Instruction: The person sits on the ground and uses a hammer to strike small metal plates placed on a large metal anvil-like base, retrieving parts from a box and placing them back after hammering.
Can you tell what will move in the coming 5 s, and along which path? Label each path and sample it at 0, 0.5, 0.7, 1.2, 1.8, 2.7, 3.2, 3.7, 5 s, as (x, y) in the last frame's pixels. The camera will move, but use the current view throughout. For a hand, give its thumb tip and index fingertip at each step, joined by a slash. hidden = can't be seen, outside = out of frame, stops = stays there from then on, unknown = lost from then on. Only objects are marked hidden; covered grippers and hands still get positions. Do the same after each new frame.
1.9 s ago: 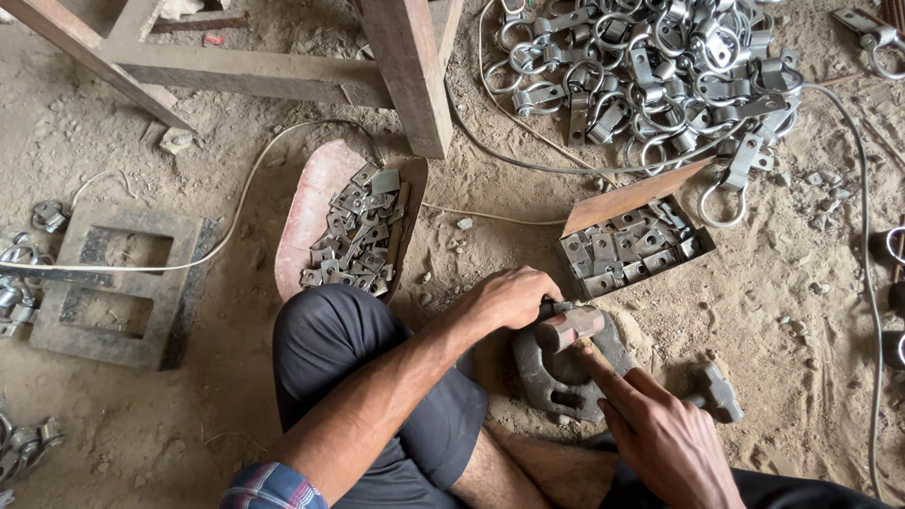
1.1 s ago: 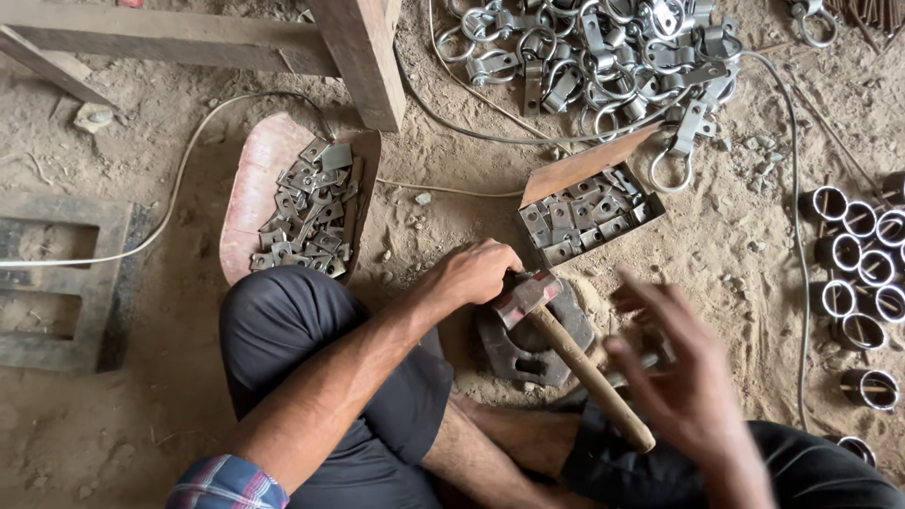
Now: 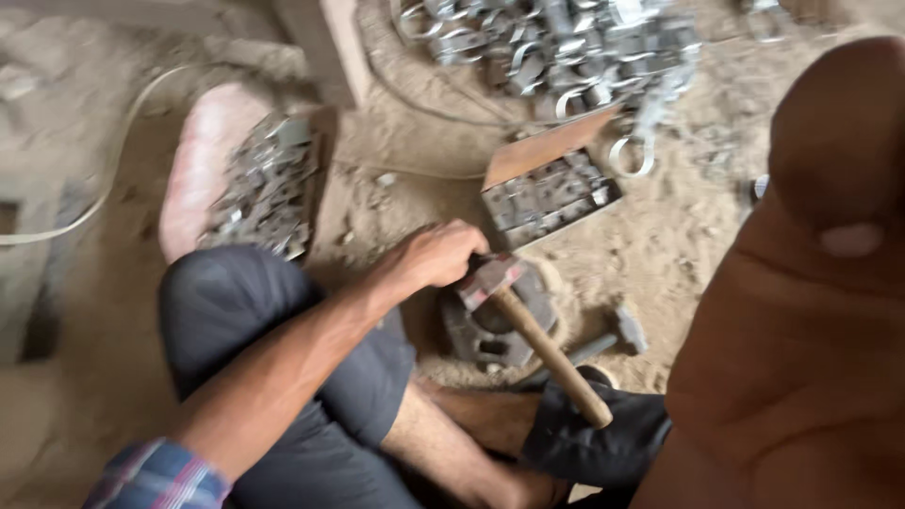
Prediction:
wooden-handled hammer with reddish head: (526, 325) (526, 325) (526, 325) (509, 309) (511, 308) (541, 265) (508, 266) (520, 270) (519, 260)
left hand: (459, 254)/(482, 250) (473, 263)/(489, 258) (479, 271)/(473, 266) (456, 256)/(468, 259) (458, 254)/(470, 258) (432, 201)/(452, 187) (425, 192)/(444, 182) (482, 276)/(486, 245) (415, 230)/(427, 229)
right hand: (762, 284)/(798, 141) (678, 305)/(684, 220) (602, 295)/(587, 244) (501, 348)/(494, 283) (510, 343)/(498, 283) (545, 293)/(566, 223) (521, 297)/(517, 236) (524, 300)/(528, 224) (523, 285)/(526, 242)

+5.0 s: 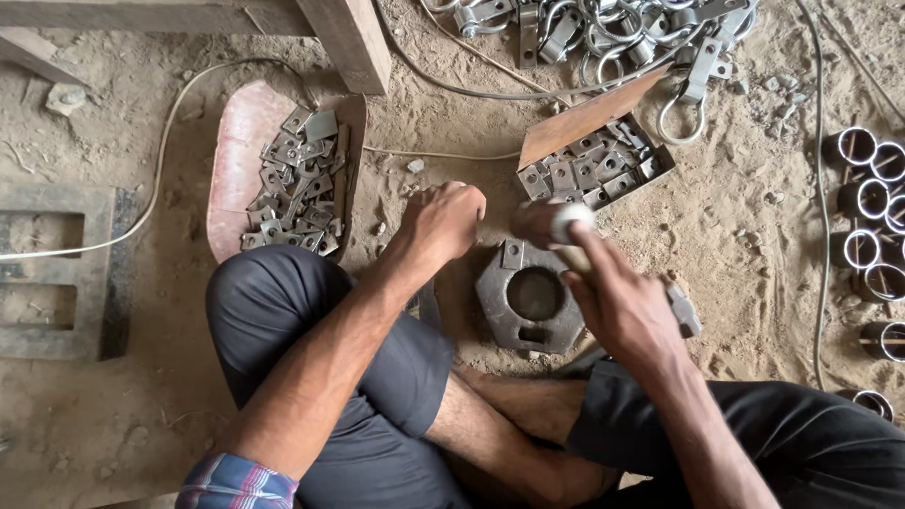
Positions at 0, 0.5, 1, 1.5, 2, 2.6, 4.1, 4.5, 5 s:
wooden-handled hammer with reddish head: (571, 252) (559, 262) stops
left hand: (466, 219)/(478, 218) (506, 266)/(517, 233) (515, 275)/(520, 224) (515, 273)/(520, 229) (513, 270)/(516, 229) (512, 271)/(515, 229) (516, 275)/(515, 226) stops
right hand: (576, 278)/(581, 232) (560, 293)/(552, 224) stops

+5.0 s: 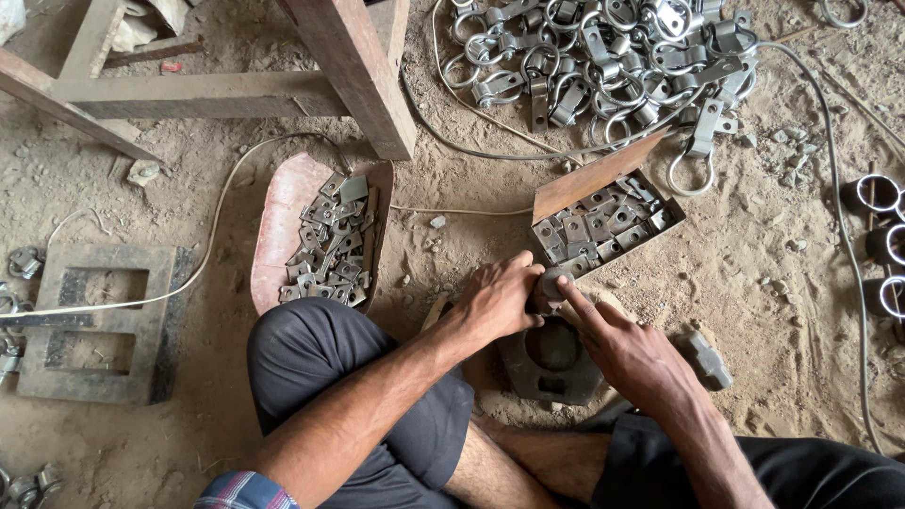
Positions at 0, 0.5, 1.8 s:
wooden-handled hammer with reddish head: (571, 312) (572, 313) (597, 310)
left hand: (537, 325)/(534, 270) (536, 323)/(533, 276) (484, 264)/(492, 261)
right hand: (581, 339)/(562, 277) (583, 341)/(564, 277) (591, 328)/(602, 292)

